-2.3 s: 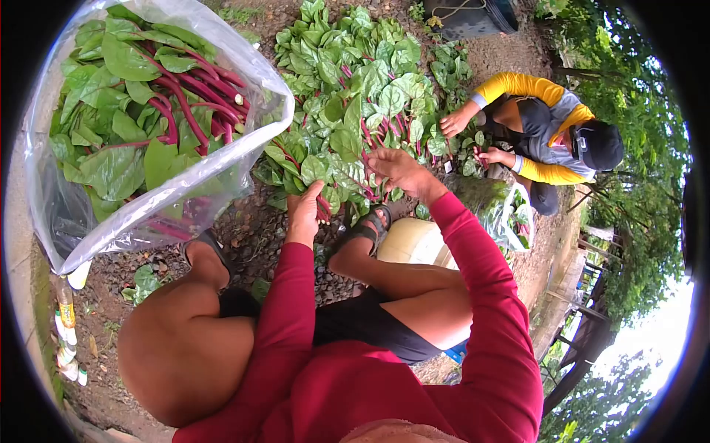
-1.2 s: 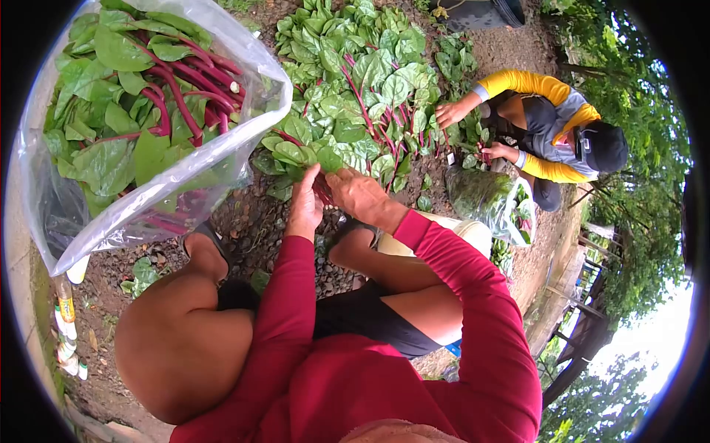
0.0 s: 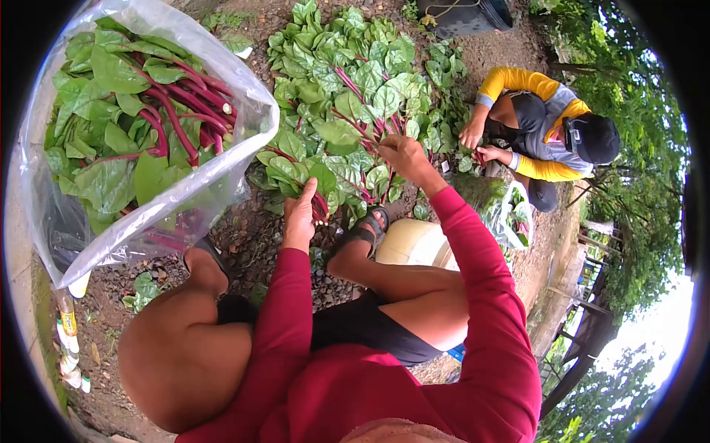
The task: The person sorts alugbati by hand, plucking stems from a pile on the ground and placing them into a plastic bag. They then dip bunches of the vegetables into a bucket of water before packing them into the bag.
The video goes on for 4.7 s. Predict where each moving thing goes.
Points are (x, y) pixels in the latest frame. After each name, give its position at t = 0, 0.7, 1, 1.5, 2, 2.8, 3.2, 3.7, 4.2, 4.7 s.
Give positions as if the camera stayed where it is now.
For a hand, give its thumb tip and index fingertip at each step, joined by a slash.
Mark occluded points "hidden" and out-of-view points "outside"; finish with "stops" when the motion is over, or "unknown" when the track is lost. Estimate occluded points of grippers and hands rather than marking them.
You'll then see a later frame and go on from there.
left hand: (312, 181)/(309, 183) (311, 181)/(311, 189) (316, 196)/(302, 199) (316, 194)/(314, 197) (323, 192)/(331, 205) (315, 184)/(324, 194) (325, 190)/(323, 193) (325, 187)/(325, 191) (324, 190)/(323, 196) (322, 185)/(325, 195)
right hand: (381, 151)/(382, 147) (329, 207)/(327, 205) (314, 131)/(318, 134) (337, 128)/(337, 128) (364, 183)/(365, 185) (351, 206)/(350, 200) (360, 182)/(360, 180) (376, 137)/(379, 128) (368, 140)/(372, 137) (361, 194)/(363, 195)

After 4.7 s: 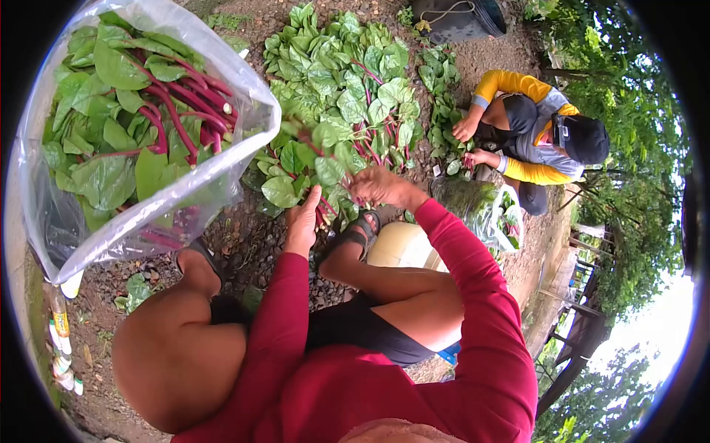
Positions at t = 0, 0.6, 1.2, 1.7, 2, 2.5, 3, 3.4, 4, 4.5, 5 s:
bunch of red-stemmed alugbati: (291, 175) (314, 176) (303, 163) (302, 151) (403, 126) (521, 284) (433, 275) (415, 247) (427, 268) (478, 286) (520, 266)
clear plastic bag of greens: (144, 142) (144, 142) (144, 142) (144, 142) (144, 142) (144, 142) (144, 142) (144, 142) (163, 153) (158, 146) (150, 135)
left hand: (315, 187)/(318, 197) (312, 186)/(300, 179) (284, 177)/(316, 181) (317, 176)/(325, 180) (367, 200)/(358, 186) (359, 220)/(349, 205) (420, 272)/(423, 232) (382, 250)/(389, 167) (190, 192)/(181, 95) (179, 294)/(161, 205) (156, 279)/(135, 252)
right hand: (354, 196)/(356, 198) (334, 203)/(332, 199) (311, 201)/(333, 173) (336, 181)/(344, 170) (444, 176)/(449, 168) (529, 317)/(531, 317) (449, 268)/(449, 266) (417, 265)/(419, 262) (437, 283)/(438, 279) (499, 298)/(498, 297) (545, 288)/(548, 285)

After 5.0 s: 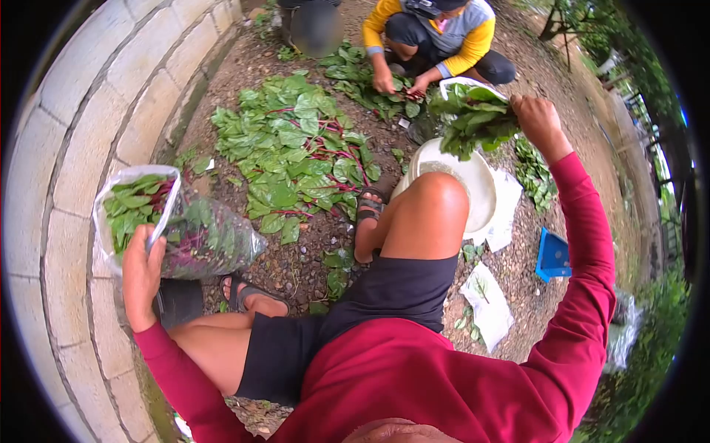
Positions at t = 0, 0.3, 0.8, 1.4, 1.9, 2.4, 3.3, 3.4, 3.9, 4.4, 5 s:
bunch of red-stemmed alugbati: (475, 116) (371, 82) (298, 102) (301, 107) (300, 111) (302, 104) (270, 82) (242, 74) (81, 121) (127, 179) (128, 220)
clear plastic bag of greens: (172, 227) (173, 227) (172, 228) (174, 228) (171, 226) (177, 222) (181, 215) (179, 215) (180, 213) (187, 219) (170, 227)
left hand: (158, 239)/(151, 234) (166, 246)/(160, 233) (161, 248)/(161, 244) (156, 247)/(151, 239) (92, 252)/(90, 249) (96, 235)/(95, 236) (104, 224)/(111, 228) (102, 222)/(108, 224) (100, 213)/(105, 212) (98, 212)/(101, 214) (89, 217)/(92, 215)
right hand: (521, 109)/(520, 104) (425, 64)/(423, 59) (342, 83)/(343, 81) (342, 89)/(343, 86) (343, 87)/(342, 86) (346, 100)/(346, 93) (320, 101)/(319, 89) (298, 101)/(296, 92) (98, 154)/(104, 148) (159, 174)/(160, 159) (173, 243)/(160, 235)

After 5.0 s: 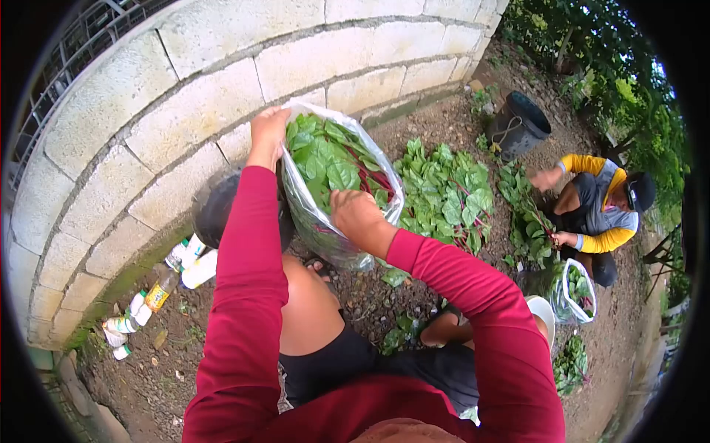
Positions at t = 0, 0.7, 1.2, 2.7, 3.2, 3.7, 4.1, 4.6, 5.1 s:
left hand: (291, 107)/(290, 107) (332, 214)/(333, 202) (347, 206)/(338, 200) (470, 266)/(479, 263) (477, 265)/(476, 262) (468, 263)/(467, 258) (454, 281)/(459, 267) (445, 278)/(454, 257) (448, 278)/(455, 257)
right hand: (350, 211)/(345, 194) (362, 198)/(355, 186) (347, 197)/(342, 181) (502, 256)/(503, 252) (493, 256)/(491, 256) (493, 255)/(493, 255) (497, 257)/(495, 255) (520, 248)/(517, 246) (516, 247)/(513, 246)

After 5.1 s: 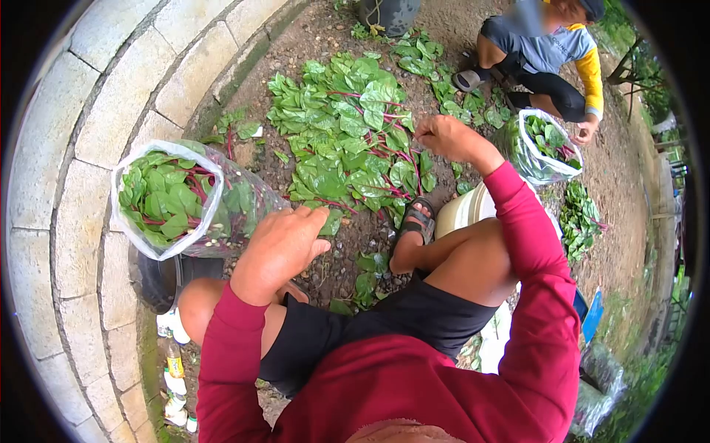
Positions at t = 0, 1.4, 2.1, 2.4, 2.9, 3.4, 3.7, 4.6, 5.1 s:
left hand: (324, 246)/(322, 213) (331, 251)/(328, 219) (335, 253)/(339, 220) (336, 254)/(340, 220) stops
right hand: (425, 139)/(423, 138) (422, 147)/(421, 147) (422, 156)/(417, 152) (419, 157)/(417, 152) (418, 160)/(416, 154) (414, 164)/(412, 156) stops

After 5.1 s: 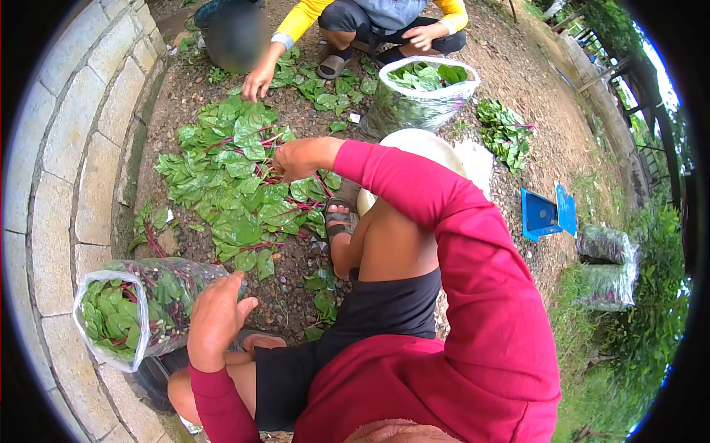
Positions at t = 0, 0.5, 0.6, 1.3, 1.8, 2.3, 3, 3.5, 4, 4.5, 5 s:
white plastic bucket: (416, 161) (416, 161) (416, 161) (416, 161) (416, 161) (416, 161) (416, 161) (410, 175) (417, 173) (427, 173) (427, 167)
left hand: (253, 304)/(239, 276) (262, 305)/(248, 278) (264, 306)/(250, 281) (267, 306)/(254, 280) (266, 303)/(252, 282) (264, 312)/(249, 287) (335, 276)/(320, 255) (311, 258)/(296, 244) (310, 264)/(295, 251) (315, 265)/(300, 254) (315, 250)/(299, 237)
right hand: (288, 182)/(286, 175) (283, 175)/(286, 173) (282, 175)/(286, 172) (286, 184)/(287, 181) (288, 179)/(286, 176) (295, 160)/(293, 158) (318, 132)/(317, 131) (446, 174)/(455, 155) (463, 179)/(468, 163) (463, 153)/(464, 138) (462, 150)/(462, 139)

